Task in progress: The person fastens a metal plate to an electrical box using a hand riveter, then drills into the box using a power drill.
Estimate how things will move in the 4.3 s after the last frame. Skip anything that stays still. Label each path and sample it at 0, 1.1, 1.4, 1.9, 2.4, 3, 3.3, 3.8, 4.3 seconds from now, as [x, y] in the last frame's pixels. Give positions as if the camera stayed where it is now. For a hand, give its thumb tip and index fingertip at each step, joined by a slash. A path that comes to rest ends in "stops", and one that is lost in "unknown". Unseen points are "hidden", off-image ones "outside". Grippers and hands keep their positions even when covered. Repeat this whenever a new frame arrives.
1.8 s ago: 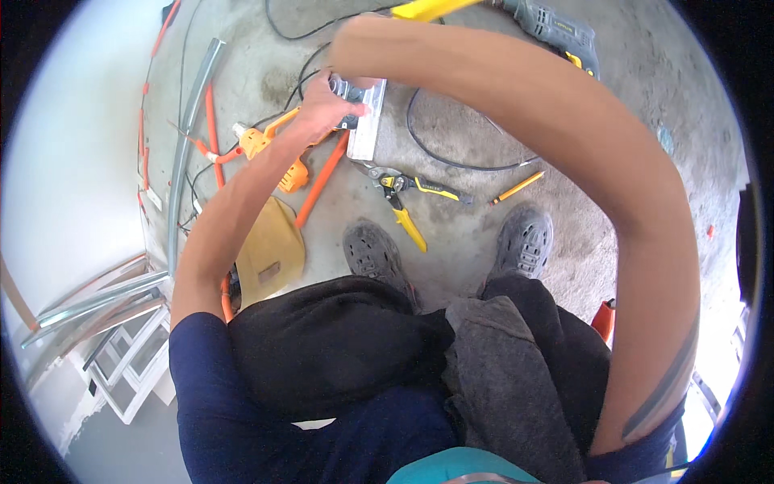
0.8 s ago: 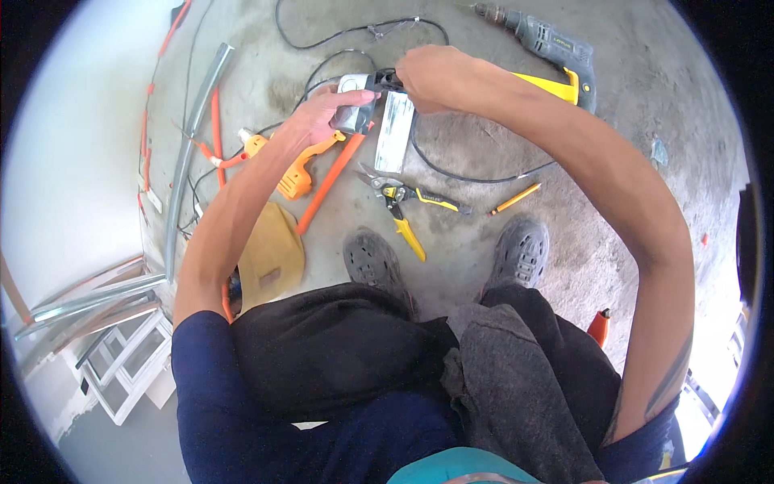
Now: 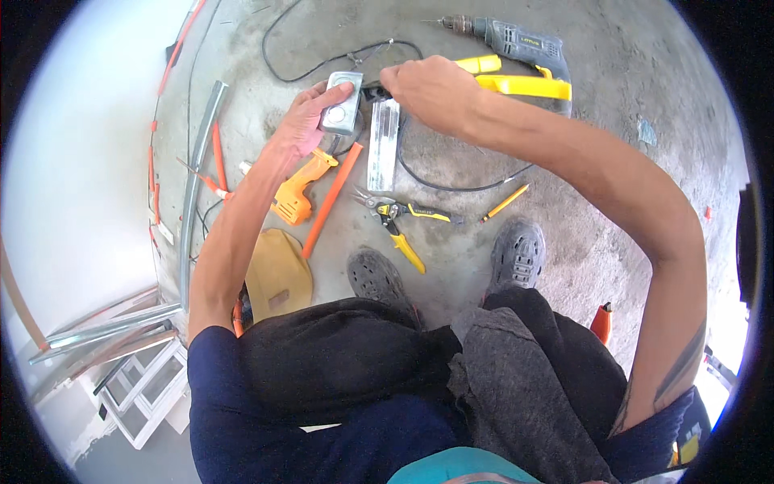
metal electrical box: [342, 103] [294, 86] [304, 83] [327, 84] [346, 100] [359, 114] [370, 132] [359, 93] [338, 74]
black hand riveter with yellow grips: [466, 82] [415, 73] [422, 76] [442, 83] [449, 93] [457, 100] [465, 109] [444, 109] [431, 119]
left hand: [349, 88]/[356, 84] [296, 73]/[297, 40] [308, 90]/[304, 39] [326, 98]/[326, 45] [344, 103]/[349, 61] [361, 110]/[370, 80] [372, 126]/[381, 99] [358, 63]/[376, 71] [323, 43]/[362, 54]
right hand: [413, 92]/[405, 77] [394, 94]/[393, 63] [415, 99]/[392, 48] [413, 106]/[392, 57] [417, 107]/[402, 68] [426, 117]/[411, 80] [437, 135]/[424, 98] [430, 109]/[431, 85] [410, 90]/[432, 89]

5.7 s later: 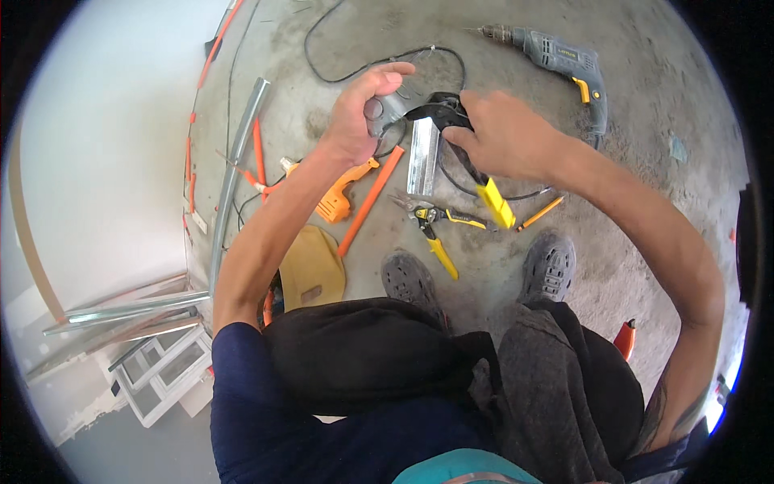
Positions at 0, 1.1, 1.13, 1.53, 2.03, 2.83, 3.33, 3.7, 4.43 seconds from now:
metal electrical box: [393, 106] [390, 113] [391, 113] [401, 115] [403, 105] [431, 90] [430, 97] [428, 97] [393, 115]
black hand riveter with yellow grips: [469, 148] [476, 150] [475, 149] [471, 155] [495, 155] [512, 187] stops
left hand: [389, 80]/[412, 72] [385, 89]/[419, 90] [388, 91]/[417, 90] [389, 101]/[413, 97] [392, 95]/[417, 81] [406, 59]/[446, 52] [415, 73]/[444, 59] [407, 72]/[440, 60] [372, 89]/[398, 90]
right hand: [455, 133]/[479, 127] [456, 141]/[462, 127] [454, 141]/[462, 130] [451, 138]/[467, 133] [488, 136]/[499, 131] [471, 100]/[474, 86] [456, 96]/[461, 91] [452, 97]/[458, 94] [505, 162]/[507, 156]

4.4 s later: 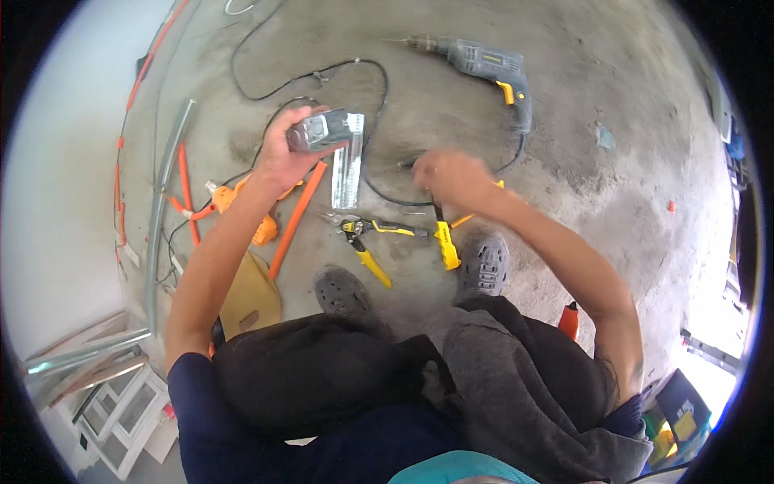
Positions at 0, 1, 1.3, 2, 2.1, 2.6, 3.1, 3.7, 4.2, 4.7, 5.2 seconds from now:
metal electrical box: [319, 131] [331, 127] [325, 122] [329, 114] [321, 107] [277, 53] [289, 41] [300, 50] [296, 53] [304, 59] [301, 66]
gray corded power drill: [487, 65] [487, 63] [486, 65] [485, 50] [486, 51] [448, 85] [459, 92] [449, 106] [425, 108] [421, 98] [429, 100]
left hand: [299, 105]/[325, 104] [322, 125]/[329, 121] [308, 111]/[323, 107] [327, 112]/[325, 96] [328, 107]/[317, 94] [267, 39]/[267, 42] [267, 12]/[260, 31] [280, 21]/[270, 36] [281, 26]/[270, 39] [288, 31]/[276, 40] [297, 43]/[283, 43]
right hand: [432, 169]/[433, 163] [509, 88]/[516, 88] [506, 85]/[501, 87] [502, 76]/[495, 79] [512, 95]/[507, 89] [491, 150]/[490, 119] [491, 180]/[503, 121] [492, 182]/[504, 112] [478, 179]/[497, 101] [473, 173]/[490, 101] [478, 170]/[488, 121]

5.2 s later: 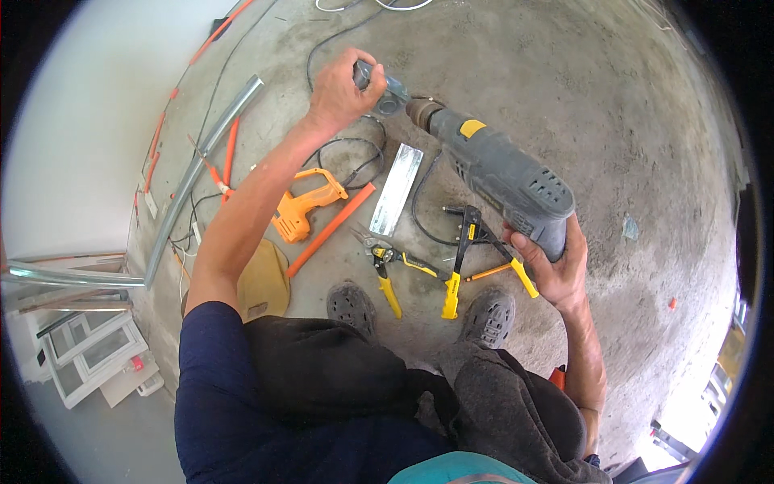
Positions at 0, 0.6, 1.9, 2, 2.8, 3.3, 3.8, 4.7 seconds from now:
metal electrical box: [381, 90] [388, 88] [389, 87] [388, 88] [393, 92] [384, 96] [353, 89] [381, 188]
gray corded power drill: [502, 173] [491, 183] [476, 194] [494, 187] [472, 201] [471, 196] [532, 200] [571, 183]
left hand: [384, 66]/[370, 61] [382, 58]/[365, 64] [386, 54]/[367, 64] [384, 55]/[366, 66] [402, 71]/[376, 65] [390, 73]/[366, 70] [353, 61]/[333, 66] [396, 165]/[392, 154]
right hand: [516, 237]/[535, 194] [505, 245]/[538, 185] [505, 248]/[536, 190] [511, 241]/[543, 188] [501, 246]/[528, 184] [506, 240]/[535, 180] [543, 226]/[551, 200] [579, 199]/[561, 192]

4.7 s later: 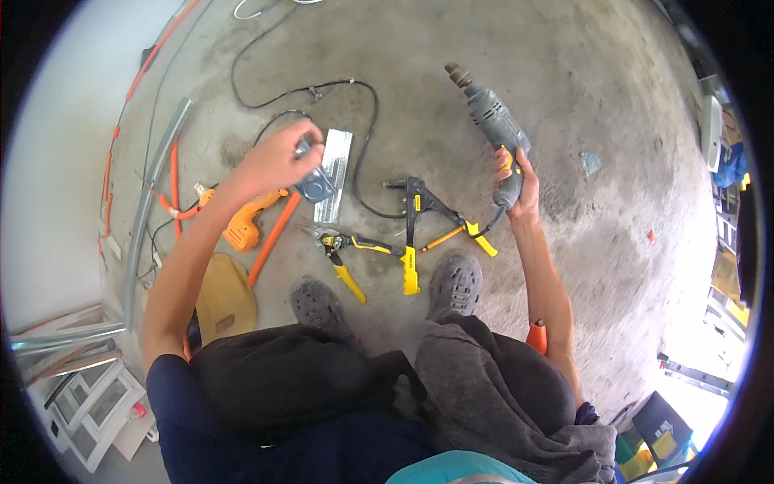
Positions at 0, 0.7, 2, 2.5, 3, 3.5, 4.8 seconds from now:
metal electrical box: [312, 175] [356, 226] [340, 247] [350, 270] [366, 308] [397, 313] [295, 186]
gray corded power drill: [496, 123] [525, 85] [473, 129] stops
left hand: [321, 150]/[317, 140] [364, 224]/[359, 194] [359, 234]/[356, 204] [384, 254]/[387, 217] [388, 304]/[397, 265] [381, 314]/[376, 267] [288, 182]/[286, 169]
right hand: [524, 147]/[503, 144] [525, 138]/[521, 139] [483, 165]/[487, 166] [498, 153]/[492, 163] [507, 174]/[526, 184] [509, 179]/[530, 173] [460, 207]/[460, 204]

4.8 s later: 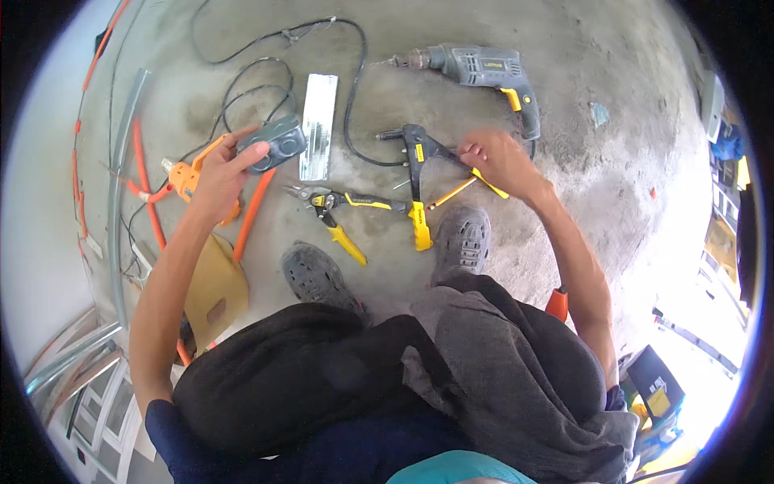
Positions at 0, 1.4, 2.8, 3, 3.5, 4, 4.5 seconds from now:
metal electrical box: [273, 144] [298, 141] [308, 133] stops
black hand riveter with yellow grips: [427, 166] [427, 166] [446, 159] [463, 166] [465, 163] stops
left hand: [265, 141]/[262, 126] [309, 143]/[297, 117] [389, 190]/[395, 178] [392, 191]/[397, 181] stops
right hand: [468, 156]/[467, 152] [404, 191]/[404, 186] [453, 157]/[458, 153] [467, 159]/[472, 162] [474, 157]/[482, 167] stops

